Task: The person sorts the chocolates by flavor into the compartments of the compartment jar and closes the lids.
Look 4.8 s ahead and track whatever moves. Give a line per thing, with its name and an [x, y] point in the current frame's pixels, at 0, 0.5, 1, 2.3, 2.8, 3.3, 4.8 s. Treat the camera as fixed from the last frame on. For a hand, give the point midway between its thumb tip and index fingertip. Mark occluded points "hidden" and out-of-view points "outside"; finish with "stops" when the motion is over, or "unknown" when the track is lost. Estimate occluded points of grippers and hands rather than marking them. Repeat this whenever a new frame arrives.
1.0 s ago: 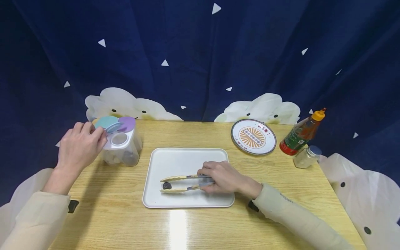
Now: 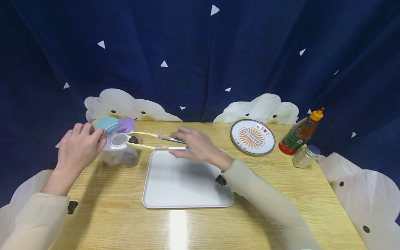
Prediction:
metal tongs with yellow tips: [161, 142] [148, 139] [146, 138] [213, 159] [252, 173] [272, 181] [273, 180]
dark chocolate piece: [133, 140] [122, 137] hidden hidden hidden hidden hidden
right hand: [172, 145] [161, 141] [158, 140] [223, 162] [261, 176] [281, 185] [200, 152]

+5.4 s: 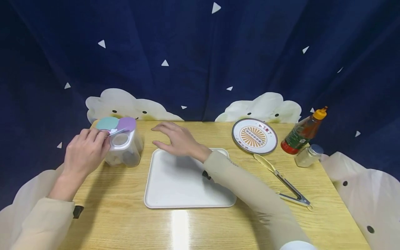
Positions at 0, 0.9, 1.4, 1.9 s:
left hand: [109, 134] [112, 141] [116, 145] [118, 146]
right hand: [155, 136] [127, 138] [128, 142] [128, 143]

